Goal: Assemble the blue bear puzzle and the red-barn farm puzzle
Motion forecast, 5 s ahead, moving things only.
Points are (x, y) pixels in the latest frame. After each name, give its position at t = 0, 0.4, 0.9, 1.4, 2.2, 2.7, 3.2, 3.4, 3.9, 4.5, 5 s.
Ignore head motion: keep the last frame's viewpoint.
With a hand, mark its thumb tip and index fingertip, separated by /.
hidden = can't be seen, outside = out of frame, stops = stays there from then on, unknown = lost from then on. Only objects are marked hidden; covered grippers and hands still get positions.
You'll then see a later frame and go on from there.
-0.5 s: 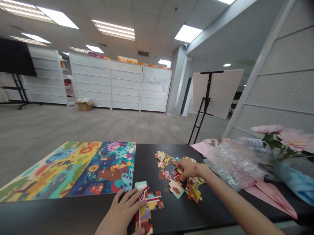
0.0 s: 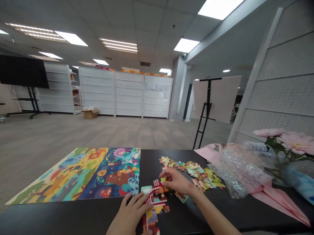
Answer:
red barn puzzle piece with white X window: (159, 186) (157, 188) (158, 188) (158, 185) (169, 199) (172, 203) (172, 206) (170, 199) stops
puzzle piece with farmer's face: hidden hidden hidden hidden hidden hidden hidden hidden (210, 181) (180, 213) (175, 221)
left hand: outside/(155, 207) (151, 231)/(155, 206) (151, 231)/(156, 206) (151, 228)/(155, 204) (146, 226)/(152, 206) (146, 225)/(152, 204) (150, 222)/(152, 203) (149, 221)/(151, 203) (146, 221)/(150, 203) (149, 219)/(151, 202) (149, 221)/(152, 204)
right hand: (163, 184)/(162, 179) (162, 188)/(160, 185) (163, 188)/(159, 185) (162, 184)/(159, 182) (173, 198)/(170, 197) (175, 197)/(171, 195) (180, 207)/(173, 205) (185, 197)/(178, 191) (206, 182)/(209, 173) (183, 207)/(182, 202) (177, 216)/(175, 216)

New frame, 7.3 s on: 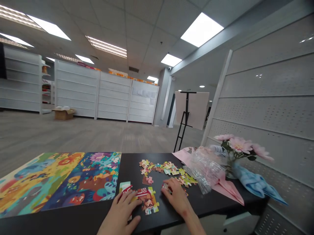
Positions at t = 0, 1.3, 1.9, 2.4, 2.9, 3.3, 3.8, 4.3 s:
mint puzzle piece with red roof corner: hidden (137, 174) (139, 177) (145, 181) (144, 184) (144, 185) (145, 186) (148, 187)
left hand: (137, 218)/(144, 204) (128, 205)/(131, 189) (127, 203)/(129, 185) (125, 207)/(131, 186) (138, 210)/(138, 194) (134, 207)/(135, 193) (132, 209)/(135, 197) (131, 207)/(134, 198)
right hand: (165, 186)/(164, 183) (140, 174)/(139, 167) (142, 176)/(143, 174) (150, 176)/(146, 174) (147, 182)/(145, 180) (147, 185)/(145, 181) (146, 186)/(145, 182) (163, 182)/(157, 177)

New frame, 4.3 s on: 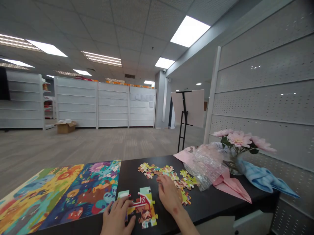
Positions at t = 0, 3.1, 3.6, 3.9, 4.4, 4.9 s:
barn roof peak puzzle piece: hidden (182, 166) (167, 164) (137, 190) (137, 194) (136, 195)
left hand: (130, 217)/(134, 207) (125, 213)/(130, 208) (124, 214)/(130, 209) (124, 211)/(128, 207) (122, 213)/(128, 206) (124, 216)/(131, 206)
right hand: (162, 186)/(156, 182) (181, 170)/(179, 166) (166, 167)/(164, 161) (139, 184)/(138, 176) (138, 188)/(136, 182) (137, 191)/(132, 188)

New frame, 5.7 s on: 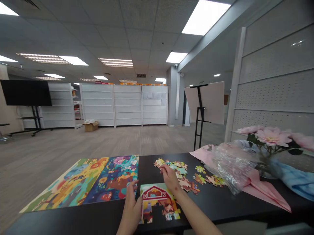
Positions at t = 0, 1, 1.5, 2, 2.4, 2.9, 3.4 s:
mint green edge puzzle piece: (184, 201) (184, 201) (190, 204) hidden hidden hidden hidden
brown and pink corner puzzle piece: hidden (201, 192) (203, 198) (197, 186) (199, 188) (199, 188) (196, 181)
left hand: (139, 196)/(138, 182) (143, 203)/(147, 191) (143, 203)/(148, 192) (147, 203)/(151, 197) (148, 204)/(152, 199) stops
right hand: (163, 168)/(160, 169) (202, 211)/(196, 198) (192, 209)/(196, 194) (196, 200)/(193, 187) (199, 204)/(195, 191) (200, 204)/(194, 191) (183, 194)/(188, 180)

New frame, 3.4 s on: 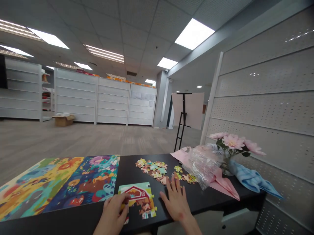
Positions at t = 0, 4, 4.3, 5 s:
mint green edge puzzle piece: hidden (169, 197) (166, 197) (183, 197)
right hand: (161, 191)/(167, 178) (188, 181)/(187, 177) (167, 193)/(164, 183) (158, 183)/(156, 176)

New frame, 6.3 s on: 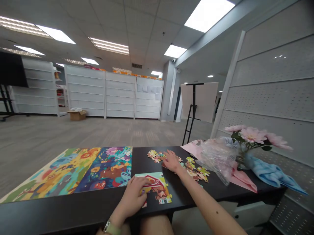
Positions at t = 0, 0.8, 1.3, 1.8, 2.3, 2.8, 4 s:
puzzle piece with blue overalls: hidden (166, 182) (162, 189) (164, 191) (162, 191) (159, 187) (159, 187)
left hand: (143, 197)/(153, 187) (146, 182)/(154, 176) (149, 184)/(155, 175) (159, 206)/(166, 190) (157, 202)/(163, 192) (156, 196)/(159, 186) (126, 191)/(135, 177)
right hand: (165, 161)/(164, 154) (167, 188)/(165, 181) (167, 198)/(164, 191) (174, 188)/(167, 186) (172, 190)/(167, 188) (175, 181)/(171, 173) (169, 177)/(167, 173)

